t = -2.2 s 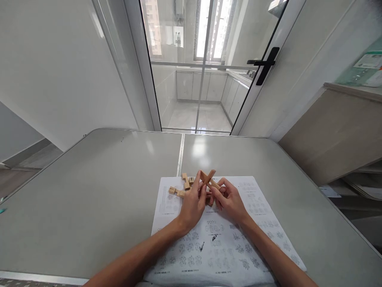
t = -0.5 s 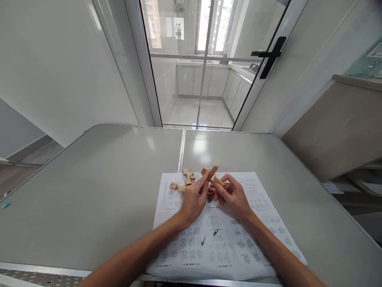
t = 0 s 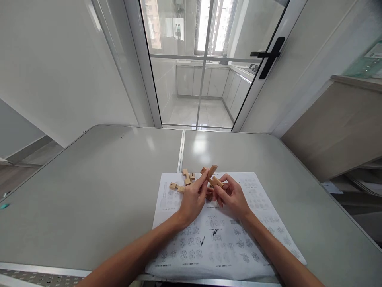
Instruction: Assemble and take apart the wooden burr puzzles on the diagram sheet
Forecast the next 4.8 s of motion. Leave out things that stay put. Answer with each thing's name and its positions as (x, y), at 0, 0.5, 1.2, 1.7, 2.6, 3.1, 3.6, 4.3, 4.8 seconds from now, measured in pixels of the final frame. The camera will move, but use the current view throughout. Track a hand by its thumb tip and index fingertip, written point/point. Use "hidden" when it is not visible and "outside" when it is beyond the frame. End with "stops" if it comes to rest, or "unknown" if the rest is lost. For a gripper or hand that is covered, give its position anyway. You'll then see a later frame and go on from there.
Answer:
dark wooden flat-slat cross puzzle: (209, 175) (206, 171) (208, 173) (214, 177) (215, 182) (214, 181) (215, 180) (214, 184) (214, 184)
dark slotted wooden slat: (210, 195) (210, 195) (216, 183) (228, 170) (222, 179) (220, 180) (223, 176) (219, 180) (218, 182)
left hand: (207, 183)/(209, 168) (204, 175)/(204, 163) (204, 176)/(204, 164) (208, 180)/(212, 171) (205, 182)/(215, 177) (207, 182)/(208, 174) (216, 190)/(209, 172) (223, 202)/(210, 169) (223, 201)/(210, 169)
right hand: (215, 185)/(220, 189) (213, 182)/(216, 176) (211, 190)/(217, 173) (232, 170)/(224, 168) (220, 178)/(214, 175) (220, 179)/(216, 172) (226, 174)/(213, 173) (220, 180)/(211, 178) (219, 182)/(211, 180)

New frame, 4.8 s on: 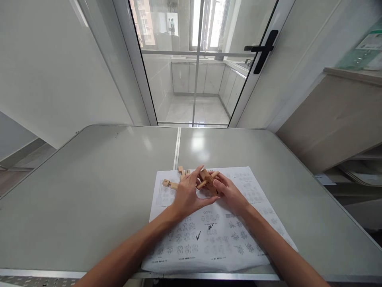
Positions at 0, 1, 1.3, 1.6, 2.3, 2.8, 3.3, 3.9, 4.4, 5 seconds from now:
dark wooden flat-slat cross puzzle: (208, 181) (216, 171) (229, 163) (239, 163) stops
dark slotted wooden slat: (211, 179) (219, 171) hidden hidden hidden hidden hidden hidden hidden hidden
light notched wooden bar: (170, 184) (170, 184) (170, 184) (172, 187) (175, 184) (169, 184) (173, 182) (181, 186) (186, 188) (185, 182)
light notched wooden bar: (181, 171) (181, 171) (181, 171) (181, 171) (181, 171) (181, 171) (181, 171) (186, 185) (192, 188) (193, 186)
light notched wooden bar: (187, 173) (187, 173) (187, 173) (187, 173) (187, 173) (187, 173) (187, 173) (187, 173) (196, 188) (200, 188)
left hand: (218, 198)/(205, 166) (208, 187)/(202, 161) (186, 190)/(182, 165) (184, 195)/(179, 171) (186, 188)/(183, 168) (178, 188)/(170, 182) (182, 191)/(181, 168) (194, 198)/(188, 178) (194, 202)/(193, 179) (190, 194)/(190, 174)
right hand: (213, 179)/(206, 177) (222, 169)/(213, 169) (228, 166)/(231, 162) (232, 165)/(247, 160) (230, 167)/(248, 158) (210, 187)/(207, 177) (204, 195)/(198, 186) (203, 197)/(196, 184) (203, 197)/(196, 188) (200, 197)/(200, 180)

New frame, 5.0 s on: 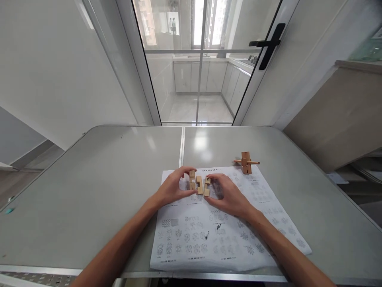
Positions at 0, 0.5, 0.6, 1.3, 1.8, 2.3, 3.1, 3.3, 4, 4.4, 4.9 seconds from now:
light notched wooden bar: (193, 180) (198, 187) (199, 189) (203, 193) (205, 193) (204, 189) (207, 188) (207, 188) (207, 191) (189, 170) (193, 174)
light notched wooden bar: (207, 187) (205, 189) (204, 189) (205, 193) (205, 193) (203, 183) (204, 182) (204, 183) (203, 186) (188, 167) (192, 170)
left hand: (197, 193)/(197, 172) (203, 196)/(203, 176) (203, 197)/(204, 177) (206, 199)/(212, 184) (215, 211)/(211, 182) (214, 208)/(206, 179) (209, 206)/(207, 177) (209, 207)/(207, 176) (210, 213)/(208, 180) (197, 177)/(188, 162) (202, 183)/(193, 164)
right hand: (207, 196)/(207, 178) (203, 198)/(203, 182) (202, 200)/(203, 182) (202, 203)/(206, 192) (206, 194)/(208, 189) (209, 188)/(207, 185) (211, 186)/(211, 183) (212, 186)/(212, 184) (211, 187)/(209, 187) (209, 188)/(208, 180) (203, 198)/(196, 182)

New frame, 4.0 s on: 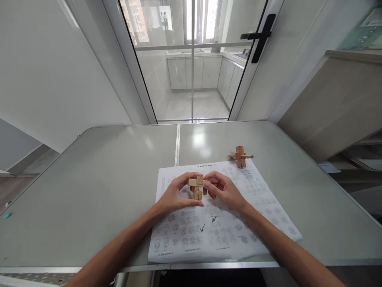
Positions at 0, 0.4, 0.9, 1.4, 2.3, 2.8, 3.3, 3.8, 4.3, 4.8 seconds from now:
light notched wooden bar: (199, 187) (183, 167) (186, 171) (191, 174) (197, 183) (198, 185) (197, 182) (197, 187) (218, 160) (225, 161)
light notched wooden bar: (194, 181) (194, 181) (195, 185) (205, 176) (203, 184) (201, 187) (199, 185) (201, 189) (219, 163) (224, 163)
light notched wooden bar: (196, 183) (182, 165) (186, 167) (190, 171) (197, 180) (198, 182) (196, 180) (197, 186) (218, 160) (225, 160)
left hand: (204, 208)/(202, 176) (190, 174)/(182, 159) (196, 180)/(187, 161) (200, 187)/(191, 164) (205, 198)/(201, 172) (203, 197)/(202, 175) (204, 197)/(200, 173) (203, 199)/(203, 178) (194, 179)/(192, 167) (197, 184)/(198, 185)
right hand: (204, 183)/(203, 183) (203, 184)/(202, 176) (198, 194)/(190, 179) (209, 176)/(203, 169) (204, 186)/(200, 176) (202, 189)/(200, 178) (205, 181)/(200, 179) (204, 182)/(203, 190) (219, 165)/(220, 167) (211, 171)/(211, 174)

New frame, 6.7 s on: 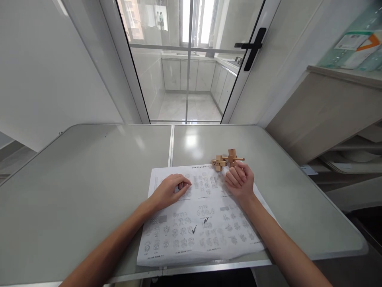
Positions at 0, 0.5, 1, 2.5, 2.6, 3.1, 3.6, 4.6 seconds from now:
dark wooden flat-slat cross puzzle: (232, 159) (232, 159) (232, 158) (199, 183) (196, 187) (189, 187) stops
left hand: (189, 186)/(190, 188) (189, 186)/(191, 188) (189, 187)/(191, 189) (194, 201)/(190, 167) (195, 212)/(192, 167) (194, 206)/(194, 173) stops
right hand: (235, 162)/(246, 181) (246, 153)/(247, 172) (242, 156)/(247, 172) (204, 190)/(218, 210) (203, 195)/(220, 212) (198, 185)/(203, 206) (197, 182)/(202, 192) (197, 182)/(197, 186)

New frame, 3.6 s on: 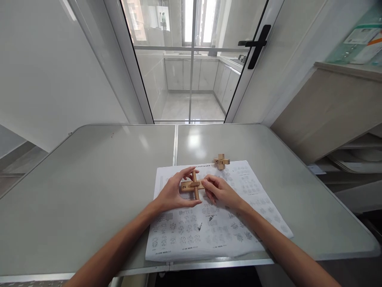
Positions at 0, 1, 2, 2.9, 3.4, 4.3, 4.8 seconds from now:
right hand: (202, 180)/(207, 190) (202, 180)/(202, 185) (203, 182)/(203, 184) stops

